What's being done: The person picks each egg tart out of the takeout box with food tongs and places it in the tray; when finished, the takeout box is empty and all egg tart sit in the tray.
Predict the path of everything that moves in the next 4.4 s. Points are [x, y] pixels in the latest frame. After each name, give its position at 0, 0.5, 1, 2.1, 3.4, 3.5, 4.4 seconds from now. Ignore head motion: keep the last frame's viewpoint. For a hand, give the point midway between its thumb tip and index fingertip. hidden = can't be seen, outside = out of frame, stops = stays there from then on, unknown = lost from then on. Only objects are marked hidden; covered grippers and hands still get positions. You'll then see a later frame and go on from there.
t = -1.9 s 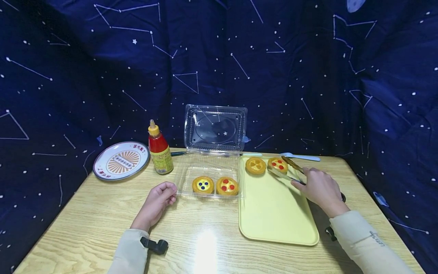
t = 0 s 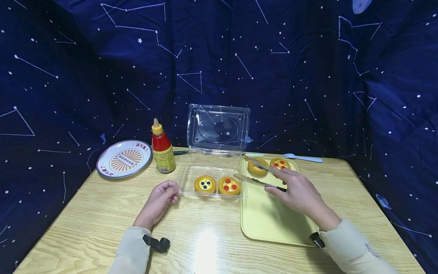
metal food tongs with black handles: [276, 181] [262, 182] [246, 182] [239, 182] [237, 182] [238, 182] [254, 178]
egg tart with blueberries: [205, 186] [205, 186] [205, 186] [205, 186] [205, 182] [205, 182] [218, 170]
right hand: [272, 176] [258, 178] [243, 180] [234, 182] [234, 184] [234, 183] [250, 177]

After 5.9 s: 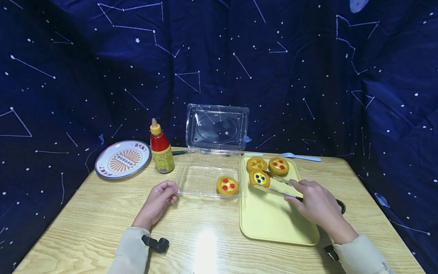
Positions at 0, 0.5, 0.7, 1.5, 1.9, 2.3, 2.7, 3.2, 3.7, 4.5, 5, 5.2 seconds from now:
metal food tongs with black handles: [295, 191] [293, 193] [294, 194] [287, 188] [276, 186] [262, 185] [255, 184] [249, 184] [244, 180] stops
egg tart with red berries: [227, 186] [227, 186] [227, 186] [227, 186] [227, 186] [227, 186] [227, 186] [225, 185] [221, 182] [218, 180] stops
right hand: [292, 189] [289, 190] [290, 190] [282, 185] [271, 183] [257, 183] [250, 183] [244, 185] [238, 180] [238, 181] stops

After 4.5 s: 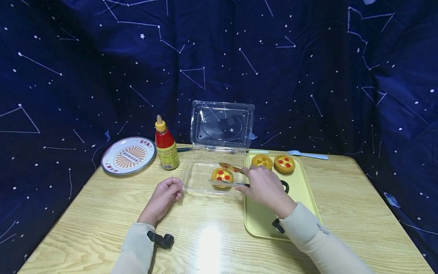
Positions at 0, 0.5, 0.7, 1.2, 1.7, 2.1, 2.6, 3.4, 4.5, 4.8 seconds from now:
metal food tongs with black handles: [247, 179] [249, 181] [248, 180] [256, 179] [271, 180] [286, 182] [308, 186] [326, 197] stops
egg tart with red berries: [222, 178] [222, 178] [221, 178] [224, 172] [235, 170] [249, 169] [270, 172] [289, 181] stops
right hand: [243, 180] [246, 183] [246, 182] [251, 178] [265, 178] [279, 179] [300, 183] [319, 192] [319, 187] [323, 182]

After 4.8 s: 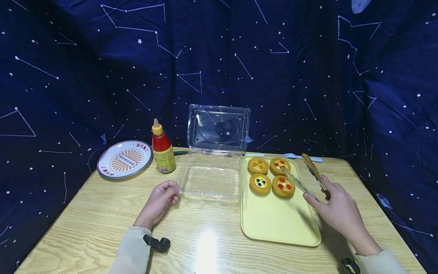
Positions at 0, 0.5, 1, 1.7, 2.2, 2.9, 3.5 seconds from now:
metal food tongs with black handles: [322, 196] [328, 197] [338, 201] [340, 203] stops
right hand: [317, 183] [324, 183] [337, 182] [337, 191] [339, 193] [341, 190] [342, 188]

